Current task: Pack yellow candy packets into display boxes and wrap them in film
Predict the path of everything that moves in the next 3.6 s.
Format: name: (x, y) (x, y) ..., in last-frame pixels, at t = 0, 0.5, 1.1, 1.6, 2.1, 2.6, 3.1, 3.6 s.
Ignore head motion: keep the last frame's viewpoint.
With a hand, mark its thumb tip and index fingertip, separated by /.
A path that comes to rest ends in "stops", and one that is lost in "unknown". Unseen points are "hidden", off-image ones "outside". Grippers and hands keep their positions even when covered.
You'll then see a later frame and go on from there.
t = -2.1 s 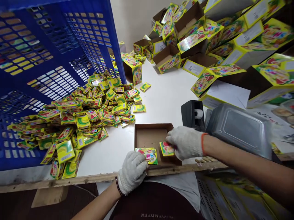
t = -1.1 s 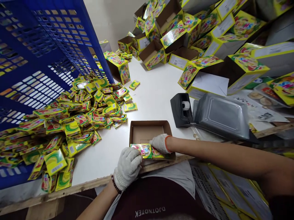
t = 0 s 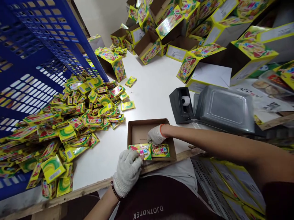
stack of yellow candy packets: hidden hidden hidden hidden (133, 108) (123, 105) (125, 108) (145, 114)
left hand: (139, 158)/(142, 159) (140, 157)/(142, 160) (140, 157)/(141, 155) (101, 113)/(103, 112) (114, 111)/(110, 110) (116, 116)/(116, 105) (120, 117)/(119, 106) (112, 132)/(113, 131)
right hand: (155, 151)/(156, 147) (156, 153)/(156, 148) (161, 151)/(156, 148) (136, 119)/(134, 119) (134, 108)/(132, 107) (121, 107)/(123, 102) (120, 110)/(121, 108) (149, 113)/(143, 110)

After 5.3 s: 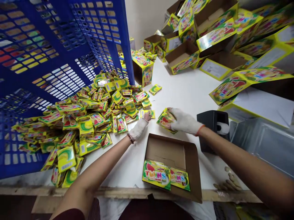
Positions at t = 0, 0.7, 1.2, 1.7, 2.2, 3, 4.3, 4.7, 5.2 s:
stack of yellow candy packets: (167, 120) (158, 166) (156, 163) stops
small stack of yellow candy packets: (148, 114) (146, 116) (146, 116) (156, 119) (157, 121) (172, 165) (177, 164) stops
left hand: (149, 116)/(152, 113) (154, 173)/(156, 159) (167, 186)/(163, 169) (165, 188)/(162, 168) (166, 197)/(164, 169) (165, 197)/(165, 176) (129, 111)/(133, 107) (139, 118)/(140, 111) (136, 110)/(138, 112)
right hand: (166, 129)/(165, 114) (151, 149)/(151, 154) (150, 128)/(150, 131) (157, 118)/(159, 119) (162, 123)/(159, 118) (175, 165)/(171, 160) (156, 116)/(157, 114) (158, 114)/(155, 110) (159, 125)/(157, 119)

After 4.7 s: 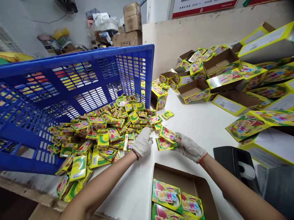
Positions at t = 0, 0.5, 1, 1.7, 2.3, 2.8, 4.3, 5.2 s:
stack of yellow candy packets: (168, 138) (168, 143) (171, 150) (168, 152) (169, 148) (169, 147) (165, 179) (167, 180)
left hand: (152, 139)/(153, 133) (150, 131)/(151, 133) (155, 120)/(156, 118) (159, 121)/(162, 121) (164, 141)/(163, 135) (167, 137)/(164, 132) outside/(175, 210) (164, 196)/(165, 178)
right hand: (172, 139)/(168, 134) (172, 150)/(170, 143) (180, 156)/(172, 147) (175, 158)/(167, 146) (171, 156)/(167, 138) (167, 155)/(167, 138) (167, 182)/(159, 174) (181, 179)/(175, 172)

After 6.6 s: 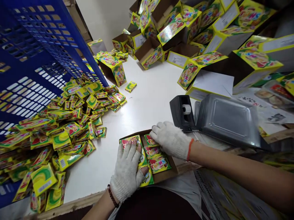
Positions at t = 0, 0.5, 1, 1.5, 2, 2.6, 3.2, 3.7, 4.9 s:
left hand: (144, 165)/(142, 146) (143, 165)/(141, 147) (143, 165)/(141, 147) (142, 164)/(141, 147) (143, 164)/(140, 146) (140, 183)/(145, 162) (131, 167)/(127, 149) (100, 143)/(97, 134) (87, 156)/(87, 150)
right hand: (157, 140)/(154, 137) (150, 141)/(148, 138) (150, 144)/(148, 138) (151, 149)/(146, 140) (151, 147)/(148, 138) (154, 166)/(151, 159) (153, 158)/(148, 150) (128, 143)/(128, 138) unknown

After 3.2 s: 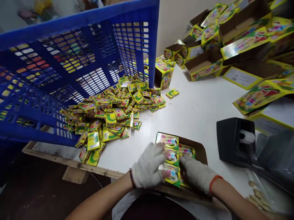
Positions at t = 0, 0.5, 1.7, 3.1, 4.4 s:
yellow candy packet: hidden (144, 124) hidden (189, 181) (189, 181)
yellow candy packet: hidden hidden (122, 133) (134, 137) (184, 160)
left hand: (166, 166)/(165, 149) (145, 132)/(142, 124) (124, 138)/(126, 133) (135, 144)/(130, 131) (174, 175)/(170, 148)
right hand: (186, 171)/(178, 161) (173, 143)/(168, 139) unknown

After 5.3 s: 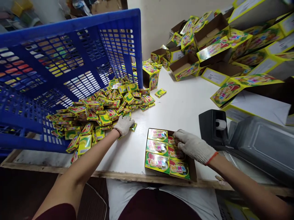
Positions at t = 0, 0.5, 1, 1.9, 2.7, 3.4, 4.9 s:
yellow candy packet: (132, 126) (174, 142) (175, 141) hidden hidden hidden hidden
yellow candy packet: (118, 133) (118, 133) (118, 132) (179, 143) (175, 150) (178, 153) hidden
yellow candy packet: hidden (120, 122) (120, 122) (120, 122) (131, 125) (180, 139) hidden
left hand: (128, 126)/(132, 124) (161, 146)/(165, 132) (120, 138)/(117, 130) (159, 147)/(158, 126) (129, 131)/(126, 124) (163, 149)/(161, 133) (168, 153)/(175, 148)
right hand: (181, 144)/(174, 142) (179, 142)/(175, 143) (183, 166)/(179, 166) (185, 138)/(178, 132) (179, 153)/(178, 151) (187, 138)/(184, 139) (182, 138)/(179, 135)

